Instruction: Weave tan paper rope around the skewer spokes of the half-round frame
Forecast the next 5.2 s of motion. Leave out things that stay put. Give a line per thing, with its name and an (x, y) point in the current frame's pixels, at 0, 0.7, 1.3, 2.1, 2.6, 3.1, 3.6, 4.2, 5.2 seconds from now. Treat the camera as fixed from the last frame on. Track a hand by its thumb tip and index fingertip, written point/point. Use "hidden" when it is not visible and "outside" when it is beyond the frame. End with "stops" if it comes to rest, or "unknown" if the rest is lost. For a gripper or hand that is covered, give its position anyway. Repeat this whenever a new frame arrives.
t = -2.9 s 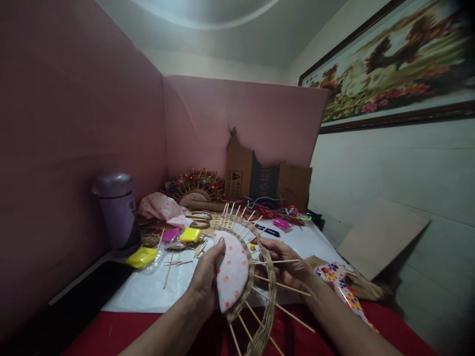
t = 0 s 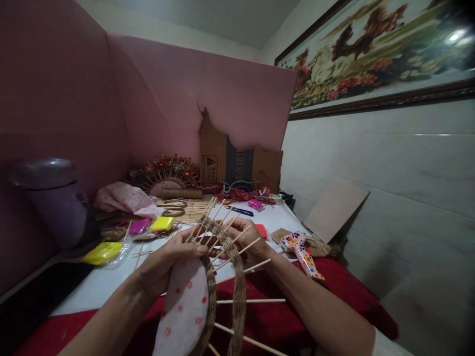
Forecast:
half-round woven skewer frame with dotted fabric center: (204, 295) (206, 304) (203, 307) (200, 305) (201, 308) (199, 306) (198, 306) (201, 309) (200, 303)
tan paper rope strand: (223, 242) (227, 241) (226, 236) (225, 241) (220, 245) (228, 228) (230, 225) (228, 236) (223, 237)
left hand: (209, 252)/(219, 229) (211, 260)/(225, 238) (211, 262)/(226, 238) (211, 263)/(225, 243) (214, 267)/(228, 246) (214, 266)/(229, 246) (213, 266)/(229, 246) (215, 277)/(233, 247) (213, 261)/(222, 241)
right hand: (222, 227)/(223, 232) (225, 238)/(215, 231) (224, 228)/(229, 232) (224, 235)/(229, 237) (222, 237)/(220, 240) (230, 220)/(233, 224) (232, 217)/(233, 221) (222, 237)/(224, 239) (235, 240)/(226, 235)

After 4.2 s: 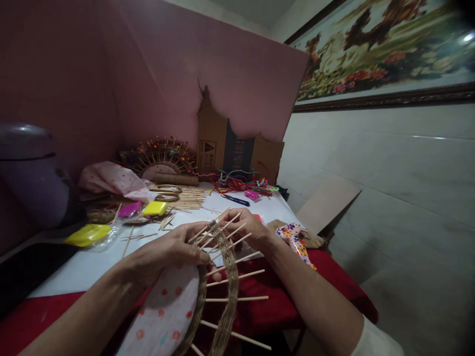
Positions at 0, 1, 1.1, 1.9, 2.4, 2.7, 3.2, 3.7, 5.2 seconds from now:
half-round woven skewer frame with dotted fabric center: (193, 297) (193, 290) (192, 288) (192, 290) (193, 289) (195, 292) (197, 290) (199, 289) (200, 303)
left hand: (210, 264)/(230, 235) (208, 248)/(219, 229) (206, 248)/(216, 231) (208, 249)/(217, 231) (205, 250)/(220, 228) (207, 251)/(222, 224) (211, 252)/(224, 224) (212, 251)/(226, 221) (218, 274)/(242, 245)
right hand: (218, 224)/(220, 227) (231, 228)/(223, 223) (230, 232)/(223, 227) (228, 235)/(219, 224) (227, 230)/(218, 222) (216, 237)/(215, 233) (221, 219)/(224, 222) (220, 216)/(225, 221) (225, 218)/(227, 219)

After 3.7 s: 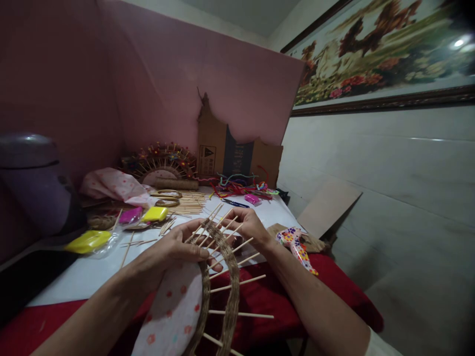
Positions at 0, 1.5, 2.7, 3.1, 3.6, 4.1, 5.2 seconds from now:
half-round woven skewer frame with dotted fabric center: (198, 296) (199, 311) (201, 304) (201, 304) (201, 294) (200, 289) (204, 291)
tan paper rope strand: (223, 224) (221, 224) (220, 227) (221, 226) (224, 214) (217, 223) (210, 225)
left hand: (212, 257)/(226, 226) (218, 281)/(241, 250) (216, 263)/(221, 224) (216, 264)/(218, 231) (216, 253)/(211, 228) (213, 246)/(210, 222) (217, 253)/(213, 228)
right hand: (220, 221)/(225, 226) (224, 223)/(227, 224) (221, 238)/(226, 237) (225, 246)/(226, 244) (242, 199)/(231, 210) (228, 217)/(218, 221) (224, 226)/(212, 224)

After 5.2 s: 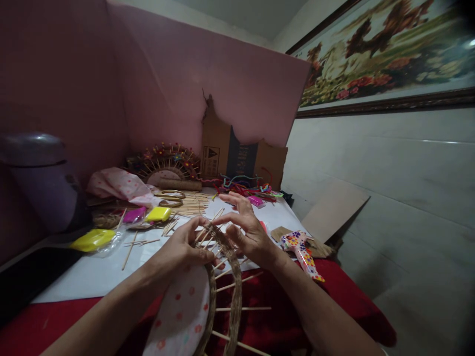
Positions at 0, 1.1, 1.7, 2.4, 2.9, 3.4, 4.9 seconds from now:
half-round woven skewer frame with dotted fabric center: (206, 294) (189, 215) (225, 182) (236, 193) (221, 185) (239, 189) (304, 155)
tan paper rope strand: (213, 226) hidden (184, 220) (201, 229) (198, 226) (211, 234) (246, 200)
floral-patterned glue gun: (301, 251) (301, 251) (301, 251) (301, 251) (301, 251) (301, 251) (279, 223)
left hand: (219, 255)/(216, 229) (158, 200)/(137, 195) (187, 185)/(191, 193) (204, 209)/(202, 221) (198, 206)/(198, 216) (207, 216)/(206, 228) (304, 248)/(308, 249)
right hand: (227, 228)/(215, 225) (160, 263)/(167, 246) (220, 187)/(219, 190) (226, 202)/(219, 204) (217, 191)/(206, 194) (232, 197)/(220, 197) (292, 157)/(278, 156)

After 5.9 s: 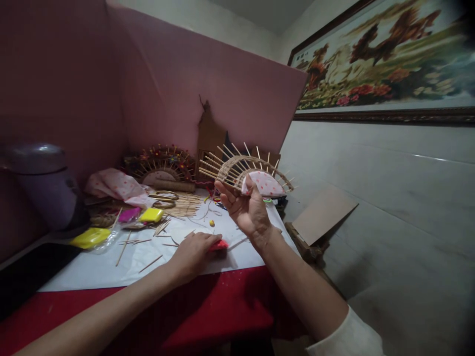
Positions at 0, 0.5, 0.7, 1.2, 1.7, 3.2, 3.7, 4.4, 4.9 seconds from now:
half-round woven skewer frame with dotted fabric center: (254, 178) (247, 184) (251, 189) (243, 199) (237, 204) (229, 203) (234, 203) (237, 202) (239, 201)
tan paper rope strand: (210, 209) (207, 211) (209, 220) (208, 239) (197, 239) (192, 241) (191, 237) (190, 236) (187, 234)
red clay packet: (219, 237) (198, 250) (176, 240) (147, 227) (122, 216) stops
right hand: (246, 177)/(237, 183) (244, 186)/(231, 187) (242, 190)/(233, 192) (233, 204)/(228, 207) (225, 210)/(217, 209) (221, 213)/(208, 218) (224, 212)/(215, 214) (225, 211)/(217, 212) (224, 211)/(212, 216)

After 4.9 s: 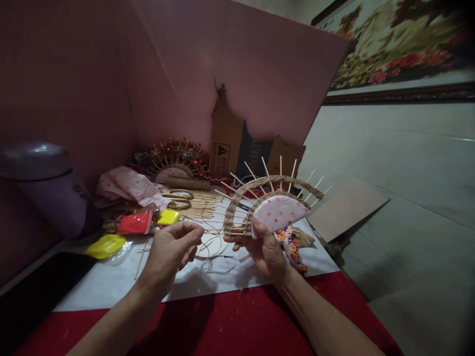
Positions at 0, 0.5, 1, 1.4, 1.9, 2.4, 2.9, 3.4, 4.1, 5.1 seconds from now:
half-round woven skewer frame with dotted fabric center: (272, 206) (276, 208) (271, 210) (265, 210) (265, 212) (271, 208) (269, 208) (259, 211) stops
tan paper rope strand: (212, 247) (217, 252) (216, 253) (216, 254) (220, 253) (220, 252) (212, 247) (212, 255) (208, 252) (210, 255)
left hand: (205, 228)/(201, 234) (215, 241)/(217, 239) (215, 241)/(217, 238) (216, 241)/(219, 238) (218, 247)/(221, 241) (214, 248)/(220, 244) (202, 234)/(203, 232) (215, 240)/(215, 242) (210, 232)/(198, 242) (208, 237)/(207, 241)
right hand: (253, 219)/(239, 224) (252, 221)/(239, 231) (249, 220)/(237, 227) (249, 218)/(233, 225) (247, 225)/(232, 222) (240, 229)/(230, 231) (241, 229)/(232, 229) (239, 238)/(226, 241) (240, 240)/(226, 242) (231, 243)/(228, 254)

